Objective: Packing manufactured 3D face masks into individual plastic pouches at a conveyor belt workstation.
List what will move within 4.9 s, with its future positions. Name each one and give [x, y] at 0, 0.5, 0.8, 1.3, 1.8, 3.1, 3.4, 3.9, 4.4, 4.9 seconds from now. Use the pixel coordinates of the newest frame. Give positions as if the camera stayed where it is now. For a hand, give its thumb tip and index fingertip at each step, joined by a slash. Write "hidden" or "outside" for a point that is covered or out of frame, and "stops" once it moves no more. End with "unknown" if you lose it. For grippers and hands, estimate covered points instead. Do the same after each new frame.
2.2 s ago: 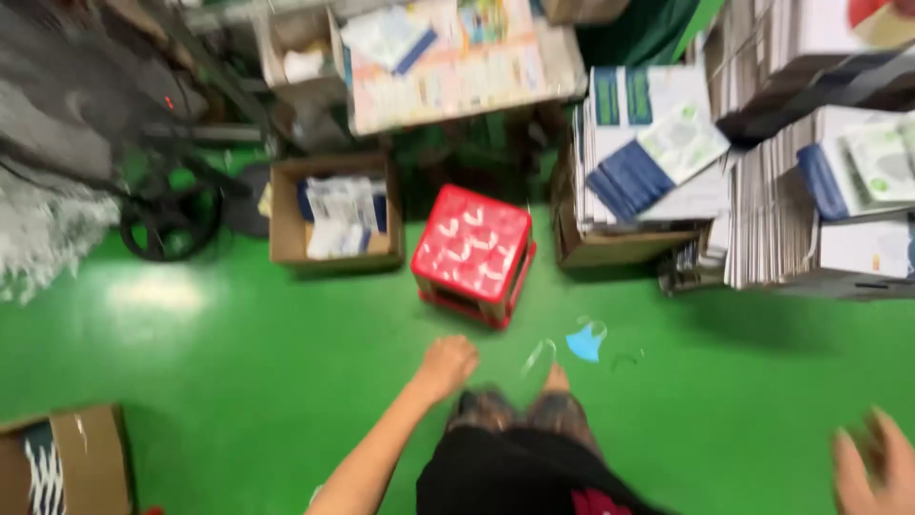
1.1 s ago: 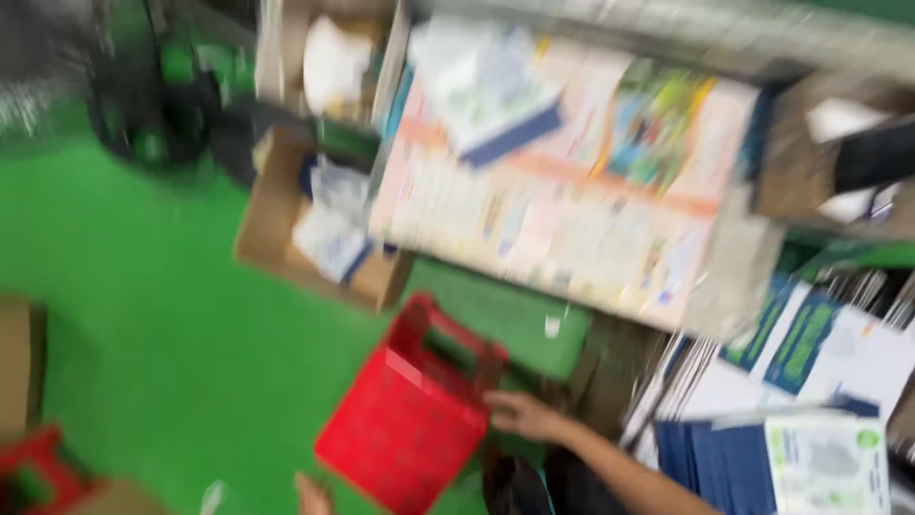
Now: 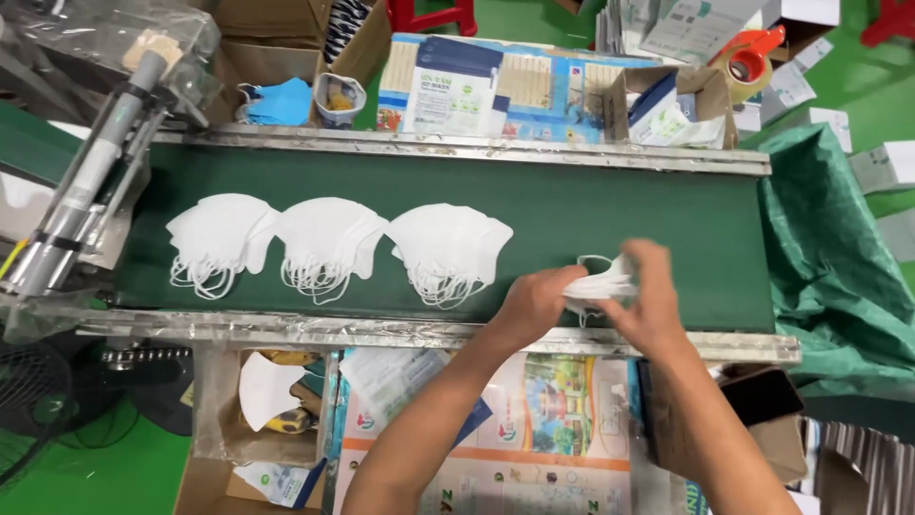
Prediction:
stack of white masks: [600, 286] [578, 321] [698, 514] [570, 449] [527, 478] outside hidden hidden hidden hidden
stack of white masks: [449, 249] [449, 249] [449, 249] [449, 249] [449, 249] [449, 249] [449, 249] [449, 249] [449, 249] [539, 254]
white and blue plastic pouch: [407, 389] [407, 389] [384, 387] [410, 375] [474, 442] outside [661, 481] outside [802, 302] hidden
left hand: [558, 296]/[576, 263] [555, 330]/[559, 312] [443, 425]/[442, 421] [412, 449]/[413, 433] [470, 487]/[467, 486] outside outside outside [491, 413]/[477, 388] [514, 260]/[497, 209]
right hand: [587, 296]/[608, 257] [577, 334]/[578, 294] [653, 458]/[641, 427] [584, 437]/[585, 423] [529, 465]/[525, 450] outside outside [698, 501]/[696, 476] [687, 274]/[706, 256] [548, 258]/[569, 235]

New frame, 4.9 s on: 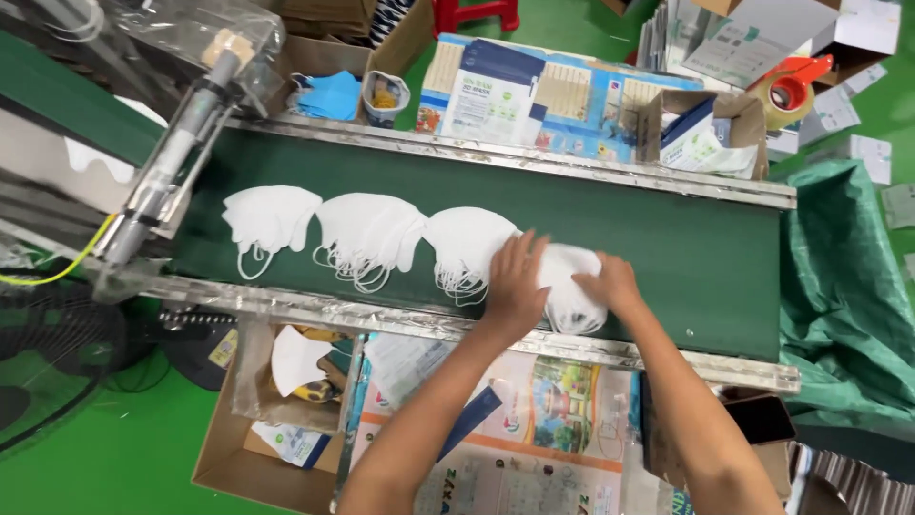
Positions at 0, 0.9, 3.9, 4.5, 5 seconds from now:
stack of white masks: [570, 283] [645, 421] hidden hidden hidden
white and blue plastic pouch: [422, 379] [422, 379] [588, 447] [637, 401] [785, 223]
left hand: [549, 289]/[540, 242] [549, 409]/[555, 398] outside [529, 450]/[529, 431] [485, 330]/[479, 306]
right hand: [574, 281]/[596, 261] [635, 434]/[624, 404] [595, 468]/[595, 443] [731, 426]/[722, 407] [582, 205]/[619, 173]

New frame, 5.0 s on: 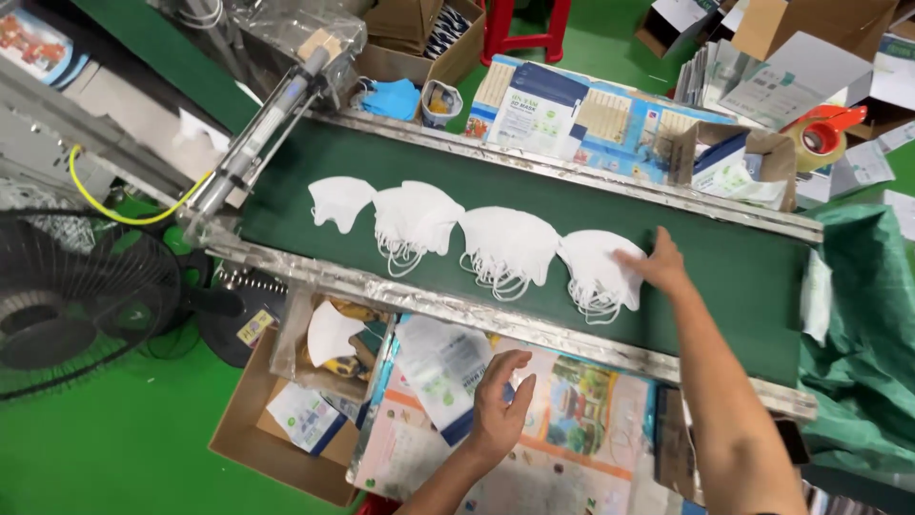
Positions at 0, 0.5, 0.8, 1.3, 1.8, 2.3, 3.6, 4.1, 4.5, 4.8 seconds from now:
stack of white masks: [600, 269] [603, 319] [583, 330] [612, 362] [698, 452] [562, 477] [597, 411] hidden hidden hidden
white and blue plastic pouch: [446, 375] [446, 375] [446, 375] [446, 375] [430, 362] [487, 433] [625, 447] outside outside [640, 509]
left hand: [530, 377]/[526, 354] [567, 315]/[584, 278] [567, 332]/[570, 295] [571, 361]/[579, 349] [438, 427]/[439, 416] [505, 483]/[497, 466] outside outside outside outside
right hand: [617, 259]/[653, 231] [589, 320]/[604, 284] [579, 337]/[588, 302] [592, 372]/[593, 337] [691, 445]/[694, 439] [564, 481]/[561, 468] outside outside outside outside/[727, 514]

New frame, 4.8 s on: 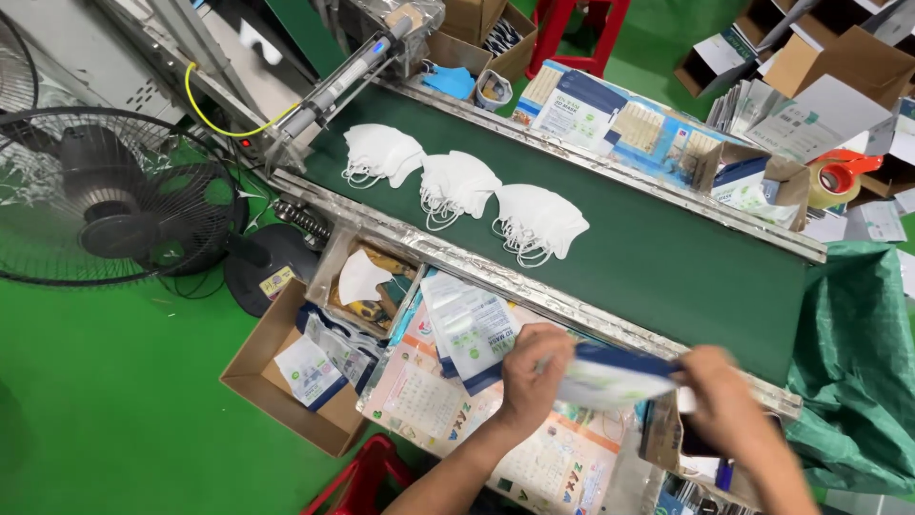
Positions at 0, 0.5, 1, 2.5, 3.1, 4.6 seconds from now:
stack of white masks: [539, 222] [539, 222] [561, 237] [655, 328] [540, 325] hidden
white and blue plastic pouch: [615, 376] [794, 281] [794, 281] hidden hidden hidden
white and blue plastic pouch: [472, 332] [472, 332] [472, 332] [462, 267] [511, 277] [588, 293]
left hand: [566, 351]/[568, 344] [517, 315]/[517, 299] [545, 220]/[559, 185] [469, 323]/[471, 309] [506, 299]/[504, 290] [582, 347]/[566, 314]
right hand: [692, 378]/[689, 364] [624, 226]/[650, 221] [565, 239]/[571, 216] [677, 319]/[678, 319] [549, 311]/[548, 304] [599, 326]/[593, 307]

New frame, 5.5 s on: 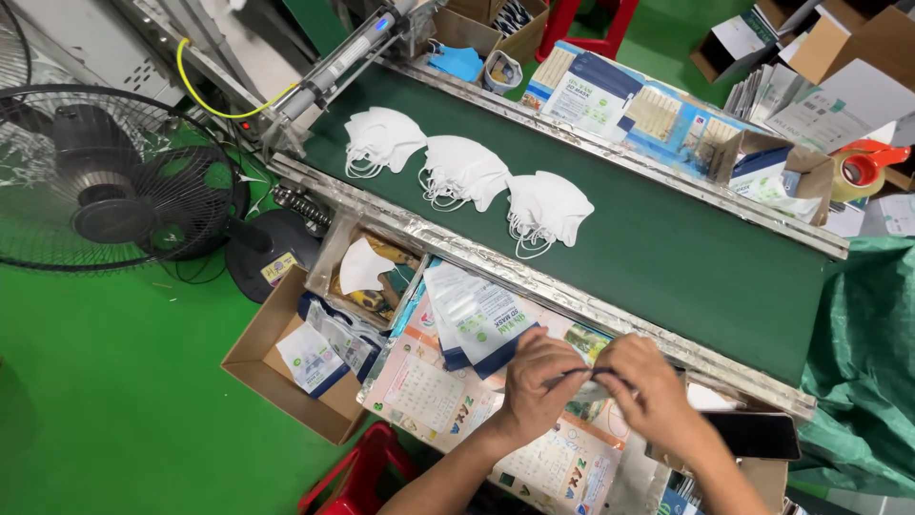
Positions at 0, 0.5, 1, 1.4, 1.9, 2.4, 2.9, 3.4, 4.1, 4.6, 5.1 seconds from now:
stack of white masks: [548, 209] [548, 209] [528, 188] [543, 156] [573, 175] [646, 344] [574, 389] [564, 391] [615, 435] [601, 460] hidden
white and blue plastic pouch: [590, 383] [766, 312] [768, 245] [768, 245] [768, 245] [768, 245] [768, 245] hidden hidden hidden hidden
white and blue plastic pouch: [483, 318] [483, 318] [483, 318] [483, 318] [483, 318] [489, 281] [499, 315] [533, 338] [587, 343] [604, 353] [583, 408]
left hand: [581, 370]/[578, 366] [528, 353]/[525, 335] [527, 235]/[537, 200] [549, 228]/[560, 195] [559, 230]/[563, 214] [494, 344]/[497, 332] [503, 369]/[503, 360] [543, 368]/[540, 366] [611, 418]/[605, 388] [615, 420]/[609, 398] [573, 462]/[541, 417]
right hand: [608, 375]/[612, 368] [693, 314]/[712, 294] [561, 244]/[577, 231] [561, 238]/[579, 205] [586, 243]/[586, 217] [675, 367]/[677, 358] [612, 396]/[613, 385] [594, 381]/[590, 372] [639, 401]/[638, 392] [623, 427]/[616, 398] [617, 442]/[603, 424]

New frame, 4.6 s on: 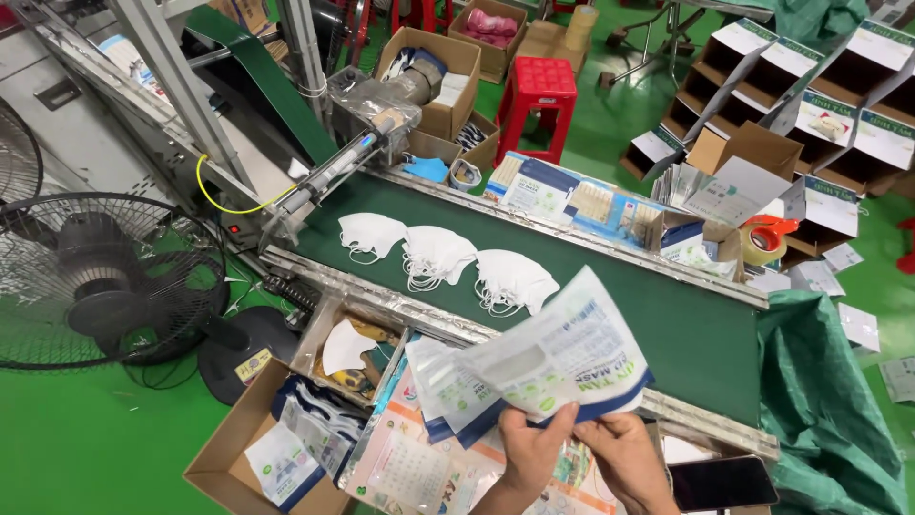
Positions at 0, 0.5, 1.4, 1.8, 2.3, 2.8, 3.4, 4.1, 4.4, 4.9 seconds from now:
stack of white masks: [515, 280] [515, 280] [515, 280] [515, 280] [512, 294] [518, 256] [589, 342] [529, 407] [564, 412] [601, 404]
white and blue plastic pouch: [560, 355] [547, 405] [608, 410] [740, 342] stops
white and blue plastic pouch: [457, 393] [457, 393] [457, 393] [470, 404] [454, 386] [454, 386] [451, 322] [502, 369] [528, 342] [577, 342]
left hand: [574, 410]/[568, 394] [541, 435]/[513, 397] [523, 416]/[521, 402] [481, 433]/[459, 394] [511, 318]/[519, 283] [521, 310]/[515, 276] [463, 360]/[465, 358] [505, 409]/[502, 406] [540, 400]/[535, 403] [591, 412]/[583, 387]
right hand: [582, 423]/[574, 400] [578, 435]/[565, 422] [677, 423]/[672, 411] [613, 328]/[630, 316] [530, 330]/[539, 313] [533, 324]/[539, 294] [612, 371]/[612, 363] [562, 422]/[559, 417] [581, 419]/[586, 412] [621, 430]/[622, 411]

